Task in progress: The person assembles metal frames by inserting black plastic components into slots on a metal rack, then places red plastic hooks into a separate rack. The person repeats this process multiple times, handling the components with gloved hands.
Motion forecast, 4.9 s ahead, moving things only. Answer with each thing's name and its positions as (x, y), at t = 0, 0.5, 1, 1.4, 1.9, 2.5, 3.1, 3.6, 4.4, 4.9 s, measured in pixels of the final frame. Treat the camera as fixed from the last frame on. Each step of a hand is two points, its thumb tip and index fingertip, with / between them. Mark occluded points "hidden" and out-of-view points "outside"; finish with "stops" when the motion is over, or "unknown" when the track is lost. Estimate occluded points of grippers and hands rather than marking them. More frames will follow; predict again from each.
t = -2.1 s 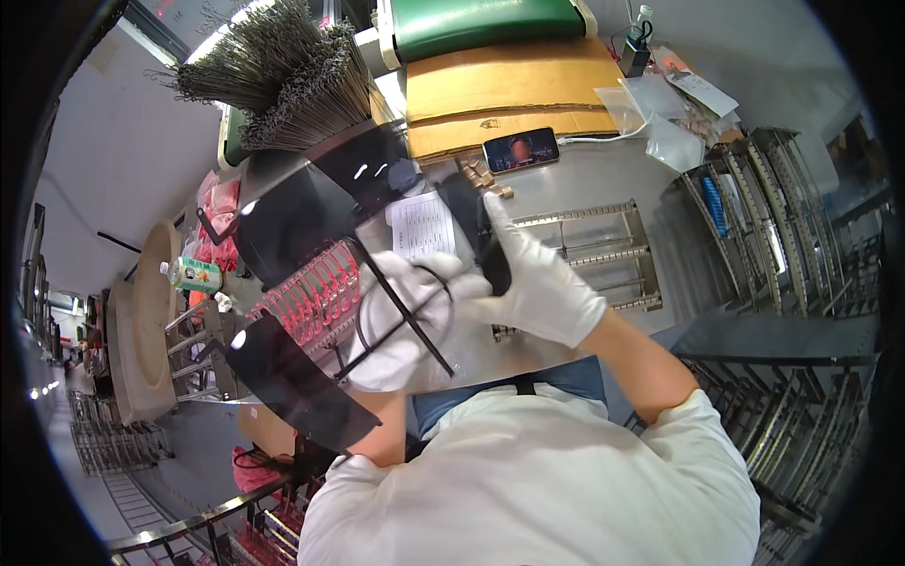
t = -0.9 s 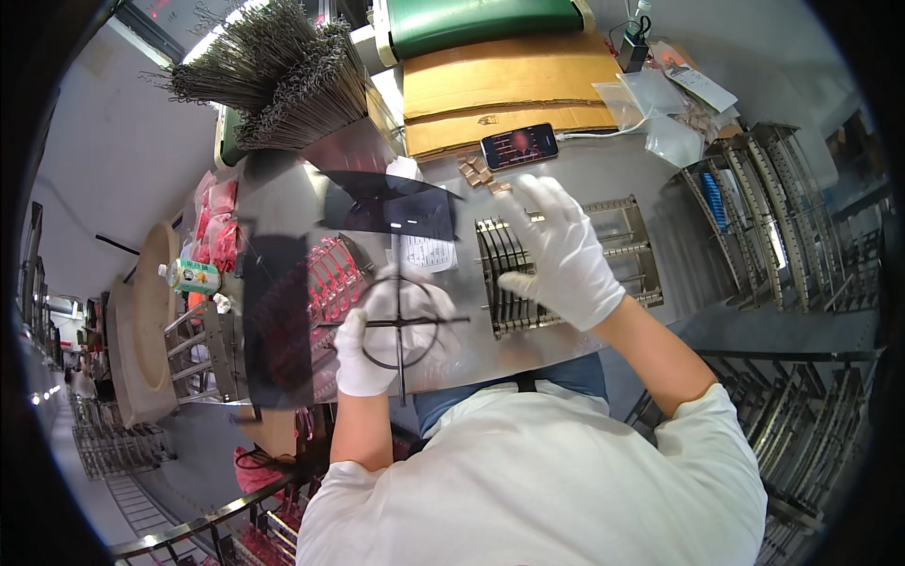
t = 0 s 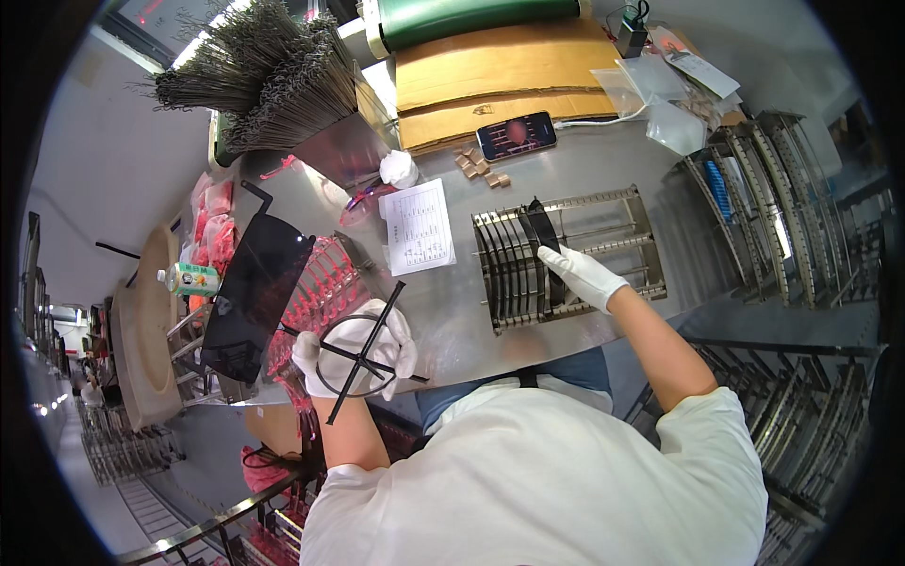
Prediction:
black cross-and-ring plastic sprue: (359, 358) (369, 361) (383, 359) (449, 389) hidden hidden hidden hidden hidden hidden
dark curved visor lens: (546, 246) (538, 260) (540, 265) (539, 265) (537, 264) (537, 264) hidden hidden hidden hidden
dark curved visor lens: (256, 294) (264, 297) (280, 294) (433, 286) (565, 239) (548, 246) (546, 251) (556, 258) stops
pink-rimmed clear glasses lens: (283, 166) (283, 166) (283, 166) (283, 166) (283, 166) (283, 166) (283, 166) (297, 165) (155, 256) (169, 206)
pink-rimmed clear glasses lens: hidden hidden hidden hidden hidden hidden hidden hidden (280, 149) (348, 85)
left hand: (290, 347)/(396, 325) (301, 347)/(411, 342) (322, 334)/(427, 337) (485, 358)/(484, 392) (136, 390)/(130, 364) (193, 295)/(206, 276) (256, 209)/(264, 210) (297, 170)/(297, 163) (177, 266)/(187, 241) (186, 254)/(199, 210)
right hand: (535, 249)/(537, 241) (523, 229)/(522, 193) (516, 234)/(518, 202) (475, 317)/(440, 233) (564, 237)/(548, 243) (536, 248)/(542, 240) (546, 238)/(564, 177) (551, 220)/(549, 208) (507, 218)/(500, 179) (530, 194)/(500, 158)

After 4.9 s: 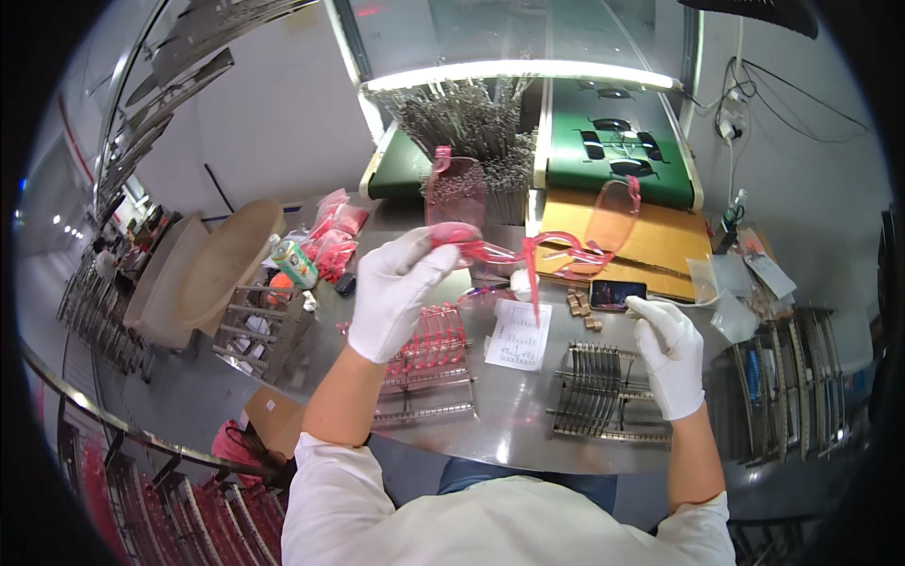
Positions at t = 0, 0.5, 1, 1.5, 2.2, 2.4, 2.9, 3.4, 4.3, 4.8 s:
pink-rimmed clear glasses lens: (454, 212) (505, 224) (526, 154) (511, 144) (508, 184) (504, 187) (506, 197) (373, 376) (279, 423) (306, 415)
pink-rimmed clear glasses lens: (605, 229) (646, 261) (653, 228) (625, 225) (603, 264) (604, 267) (608, 264) (487, 377) (382, 420) (357, 424)
left hand: (452, 249)/(465, 230) (466, 211)/(488, 198) (404, 204)/(436, 209) (434, 238)/(430, 213) (471, 257)/(453, 241) (459, 249)/(438, 237) (447, 260)/(438, 244) (441, 384)/(446, 388) (278, 436)/(291, 442) (299, 433)/(309, 441)
right hand: (640, 326)/(634, 299) (646, 276)/(634, 282) (668, 223)/(649, 223) (647, 223)/(623, 222) (626, 250)/(607, 255) (624, 250)/(606, 254) (628, 258)/(609, 265) (527, 371)/(520, 348) (373, 415)/(376, 407) (349, 414)/(369, 431)

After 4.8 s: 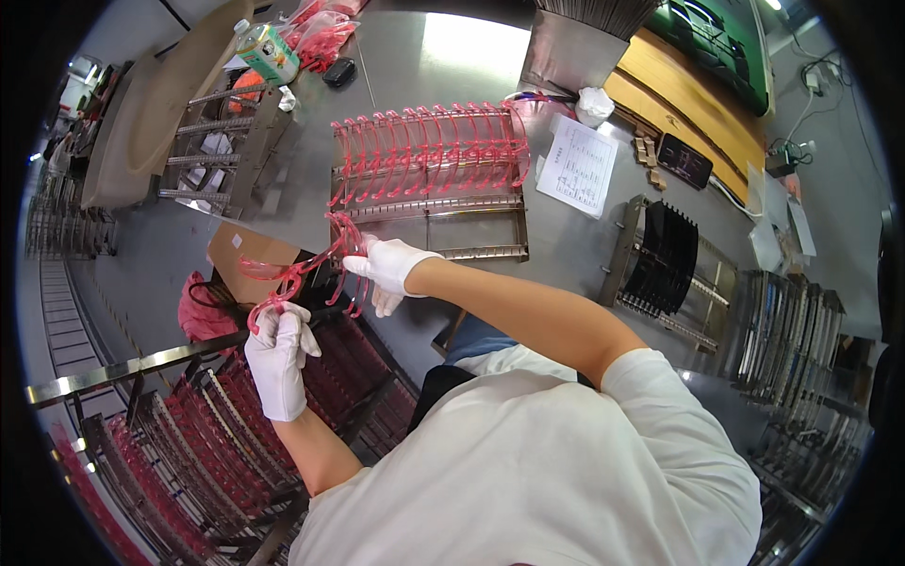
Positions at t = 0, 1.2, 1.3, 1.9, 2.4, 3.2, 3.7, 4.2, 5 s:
pink-rimmed clear glasses lens: (294, 276) (384, 259) (383, 263) (382, 257) (382, 257) (382, 257) (382, 257) (382, 257) hidden
black sprue with dark lenses attached: (707, 35) (707, 35) (707, 35) (707, 35) (707, 35) (707, 35) (717, 64) (812, 143) (715, 191)
left hand: (285, 306)/(301, 314) (353, 228)/(329, 178) (359, 226)/(333, 173) (385, 209)/(377, 142) (579, 287)/(590, 264) (599, 276)/(593, 277) (597, 280)/(589, 280) (592, 264)/(582, 267) (724, 219)/(712, 132)
right hand: (350, 255)/(373, 273) (400, 258)/(389, 242) (395, 257)/(389, 245) (465, 287)/(459, 260) (666, 283)/(666, 260) (722, 130)/(723, 120) (690, 109)/(697, 82) (745, 214)/(768, 176) (717, 297)/(729, 248)

